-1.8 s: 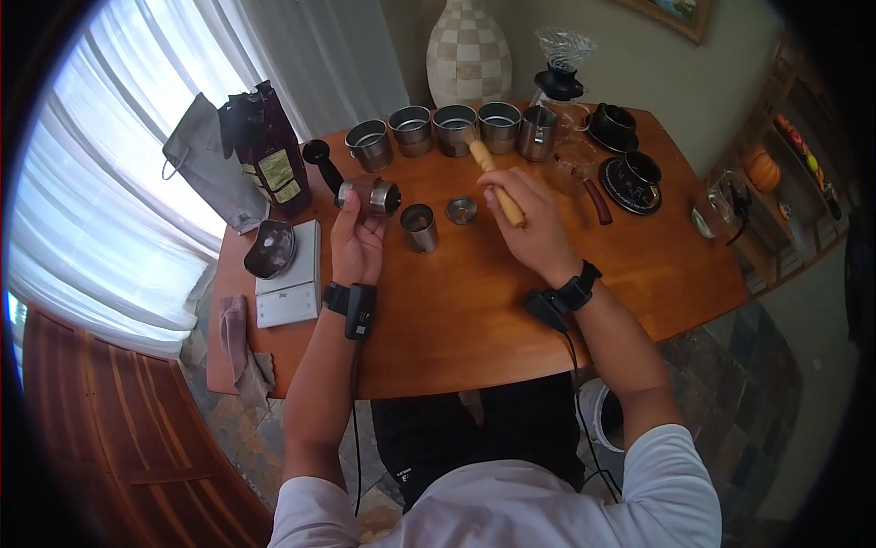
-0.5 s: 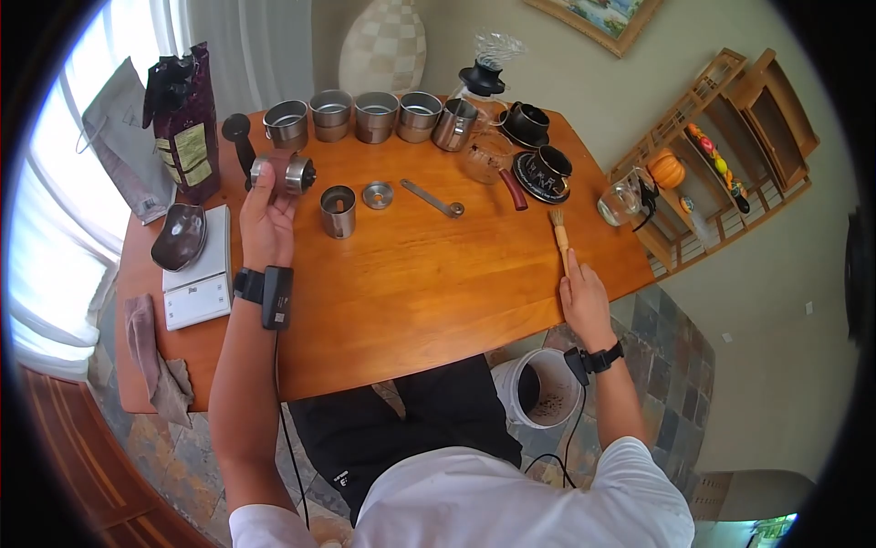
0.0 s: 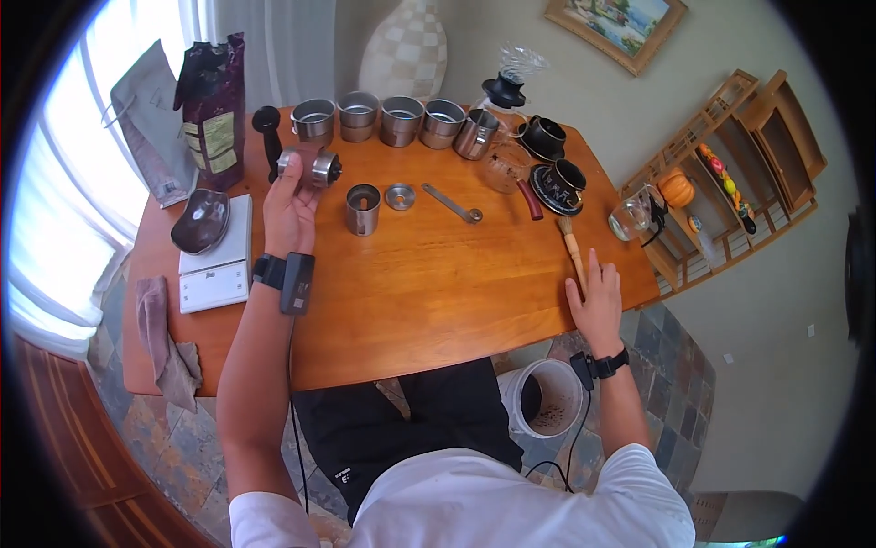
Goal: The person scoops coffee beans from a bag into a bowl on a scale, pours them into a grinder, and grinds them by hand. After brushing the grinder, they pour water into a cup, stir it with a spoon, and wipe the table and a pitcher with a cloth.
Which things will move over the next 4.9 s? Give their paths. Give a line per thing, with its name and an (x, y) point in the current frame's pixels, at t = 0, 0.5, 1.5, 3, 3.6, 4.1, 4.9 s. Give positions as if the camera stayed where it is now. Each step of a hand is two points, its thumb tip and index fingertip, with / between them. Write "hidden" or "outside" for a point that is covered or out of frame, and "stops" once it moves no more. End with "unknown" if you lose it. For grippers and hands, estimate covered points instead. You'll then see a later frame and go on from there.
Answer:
steel grinder body with brown band: (308, 169) (305, 165) (337, 174) (362, 191) (396, 203) (388, 205) (380, 207)
steel grinder catch cup: (363, 210) (363, 210) (376, 207) (367, 229) (381, 224) (381, 243) (378, 243)
round steel grinder lid: (400, 196) (400, 196) (400, 196) (413, 159) (403, 192) (390, 191) (384, 188)
left hand: (289, 160)/(303, 152) (285, 160)/(298, 149) (341, 175)/(337, 160) (384, 198)/(373, 167) (416, 234)/(389, 163) (414, 231)/(388, 160) (400, 218)/(377, 155)
right hand: (574, 279)/(587, 249) (375, 216)/(391, 175) (362, 226)/(375, 188) (432, 155)/(426, 155) (415, 171)/(399, 168) (394, 193)/(393, 174) (401, 193)/(407, 158)

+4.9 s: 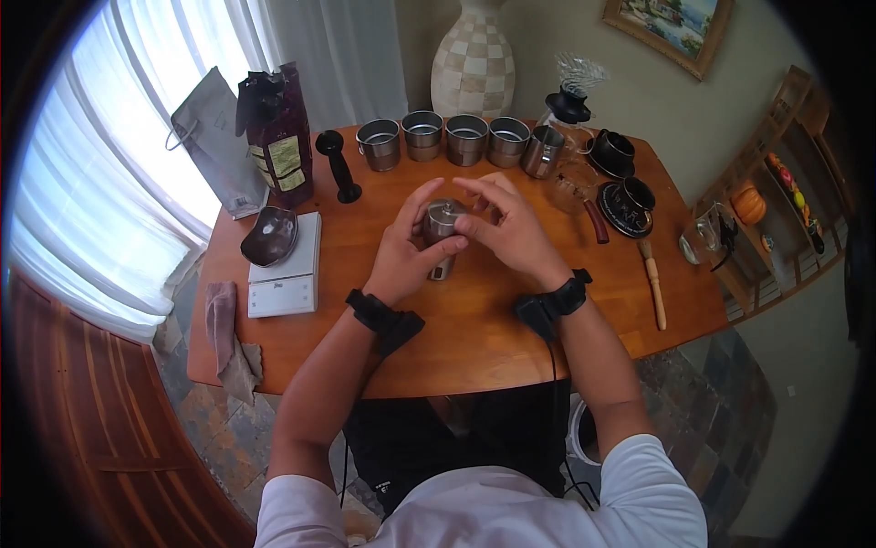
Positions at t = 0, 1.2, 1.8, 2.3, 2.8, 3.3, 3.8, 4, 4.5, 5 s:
steel grinder body with brown band: (441, 230) (332, 208) (332, 202) (325, 208) stops
steel grinder catch cup: (439, 266) (346, 241) (341, 238) stops
round steel grinder lid: (443, 212) (326, 193) (323, 194) stops
metal grinder crank handle: hidden (408, 253) (371, 260) (359, 239) stops
pinkish-grey cloth: (231, 344) (231, 344) (231, 344) (231, 344) (319, 393) (580, 272) (504, 224) (457, 193) (423, 225) (491, 373)
left hand: (459, 242)/(436, 180) (345, 204)/(323, 185) (341, 196)/(314, 174) (231, 290)/(188, 271) (308, 366)/(303, 355) (556, 377)/(559, 347) (217, 338)/(208, 325) (221, 339)/(208, 326) stops
right hand: (457, 220)/(464, 183) (406, 282)/(413, 262) (367, 277)/(358, 252) (428, 326)/(419, 288) (441, 387)/(427, 361) (596, 295)/(597, 262) (490, 243)/(495, 210) (447, 206)/(452, 180) (419, 241)/(401, 223) (518, 360)/(498, 348)

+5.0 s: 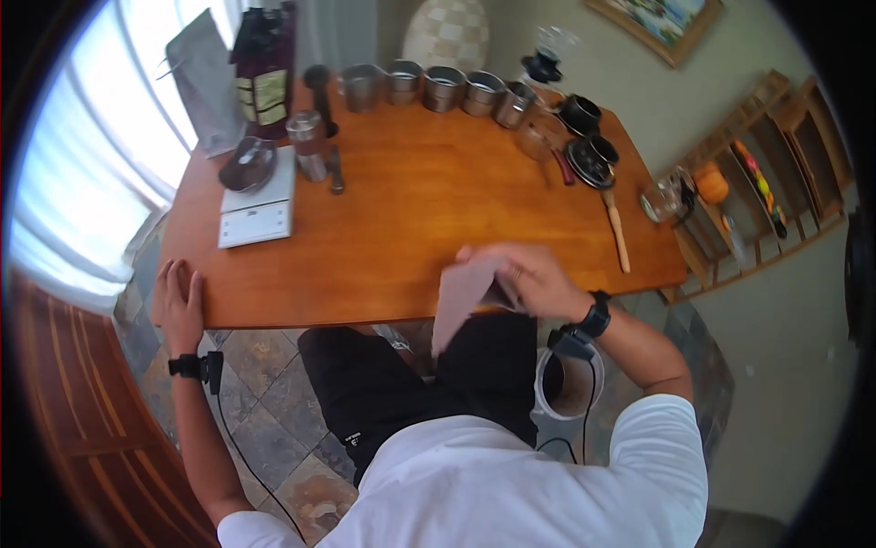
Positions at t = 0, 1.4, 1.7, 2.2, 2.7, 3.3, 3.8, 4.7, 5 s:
pinkish-grey cloth: (468, 292) (458, 271) (455, 220) (272, 277) (475, 180) (516, 175) (523, 184) (519, 184) (496, 160)
left hand: (195, 275)/(181, 261) (198, 274)/(182, 260) (202, 273)/(189, 256) (195, 275)/(188, 257) (250, 245)/(243, 223) (528, 117)/(516, 117) (548, 142)/(525, 123) (535, 118)/(523, 127) (494, 100)/(493, 120)
right hand: (498, 270)/(477, 261) (450, 309)/(438, 269) (452, 257)/(434, 221) (259, 326)/(235, 305) (462, 197)/(447, 177) (474, 177)/(467, 176) (478, 170)/(473, 158) (475, 175)/(472, 169) (487, 170)/(486, 156)

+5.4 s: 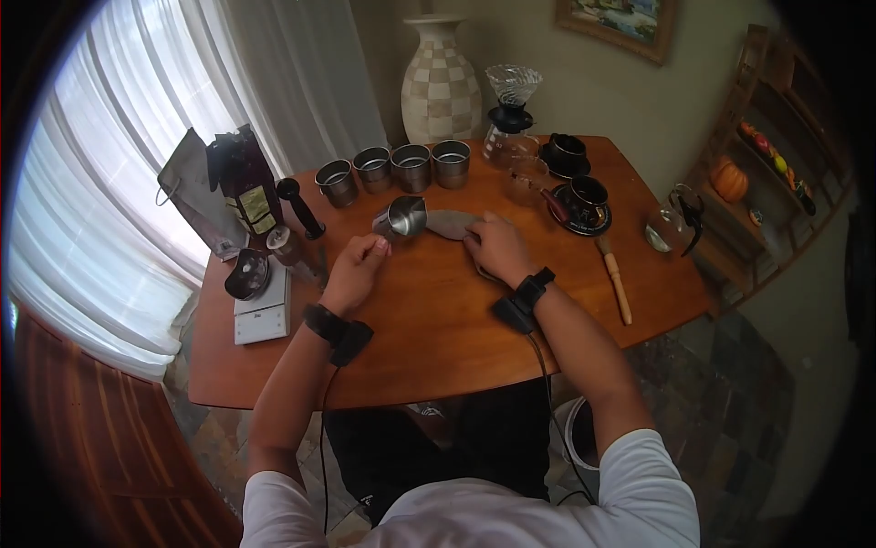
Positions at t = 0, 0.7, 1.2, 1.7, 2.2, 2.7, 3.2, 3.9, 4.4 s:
pinkish-grey cloth: (454, 227) (391, 238) (427, 247) (431, 281) (475, 226) (420, 253) (414, 308) (427, 262) (429, 307)
steel milk pitcher: (401, 219) (383, 225) (399, 239) (397, 256) (403, 263) (391, 262) (405, 269) stops
left hand: (384, 242)/(385, 255) (385, 260)/(389, 251) (395, 268)/(389, 257) (386, 253)/(378, 236) (376, 244)/(391, 248) (361, 239)/(378, 246) (390, 262)/(387, 242) (385, 253)/(392, 251) (395, 272)/(385, 226)
right hand: (467, 239)/(473, 235) (409, 266)/(402, 244) (413, 273)/(422, 270) (424, 248)/(414, 256) (486, 202)/(495, 185) (412, 298)/(405, 256) (411, 297)/(391, 270) (406, 297)/(398, 283) (410, 296)/(399, 281)

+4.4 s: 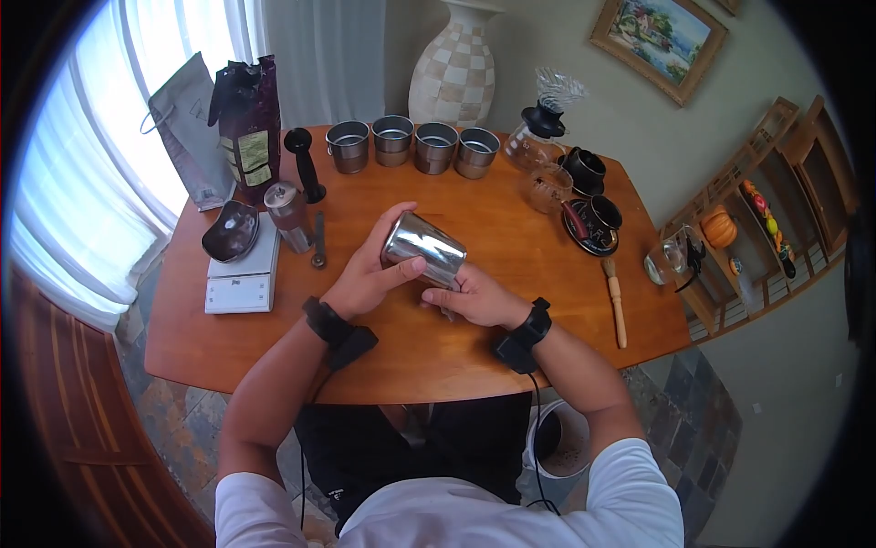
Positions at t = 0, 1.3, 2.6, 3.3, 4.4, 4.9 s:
pinkish-grey cloth: (446, 304) (457, 263) (469, 286) (458, 272) (475, 272) (458, 230)
steel milk pitcher: (424, 251) (421, 248) (429, 246) (412, 237) (429, 251) (397, 219)
left hand: (425, 263)/(414, 206) (412, 238)/(416, 241) (434, 281)/(416, 207) (407, 234)/(396, 212) (434, 279)/(406, 211) (378, 209)/(389, 201)
right hand: (428, 290)/(414, 270) (432, 286)/(429, 278) (462, 255)/(430, 244) (443, 272)/(423, 254) (470, 212)/(440, 230) (448, 249)/(450, 240)

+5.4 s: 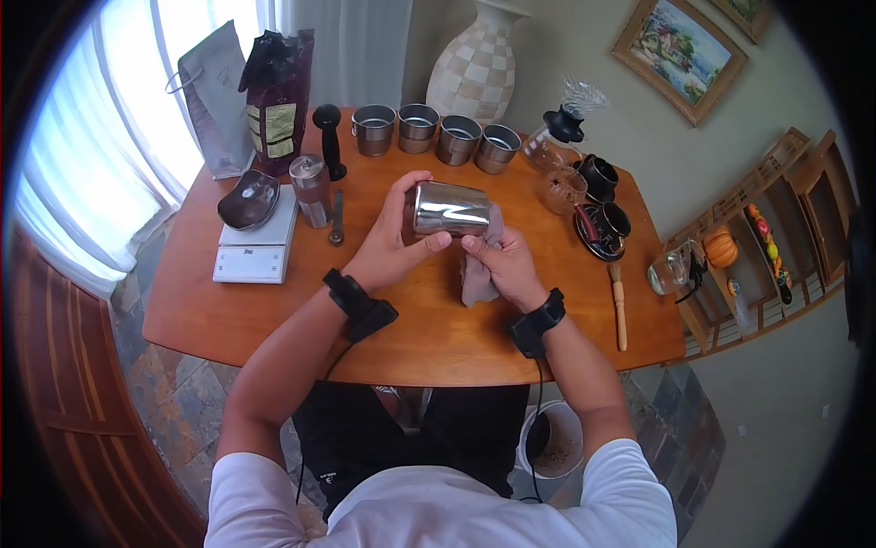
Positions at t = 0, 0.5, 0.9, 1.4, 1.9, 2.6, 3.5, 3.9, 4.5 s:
pinkish-grey cloth: (480, 264) (484, 267) (537, 202) (543, 190) (521, 139) (517, 148) (473, 218) (456, 244) (464, 237)
steel milk pitcher: (450, 211) (447, 210) (511, 187) (527, 196) (527, 185) stops
steel cup: (497, 149) (497, 149) (497, 149) (497, 149) (497, 149) (492, 137) (401, 221) (417, 235) (420, 232)
left hand: (445, 228)/(425, 174) (445, 232)/(425, 176) (438, 236)/(411, 179) (436, 236)/(419, 192) (429, 234)/(415, 198) (424, 220)/(417, 197) (387, 179)/(422, 194) (417, 207)/(416, 207) (413, 203)/(417, 199)
right hand: (465, 241)/(460, 241) (462, 241)/(457, 239) (521, 203)/(527, 201) (529, 187)/(539, 184) (506, 135)/(518, 138) (502, 150)/(512, 149) (454, 234)/(459, 210) (412, 291)/(418, 265) (423, 263)/(415, 250)

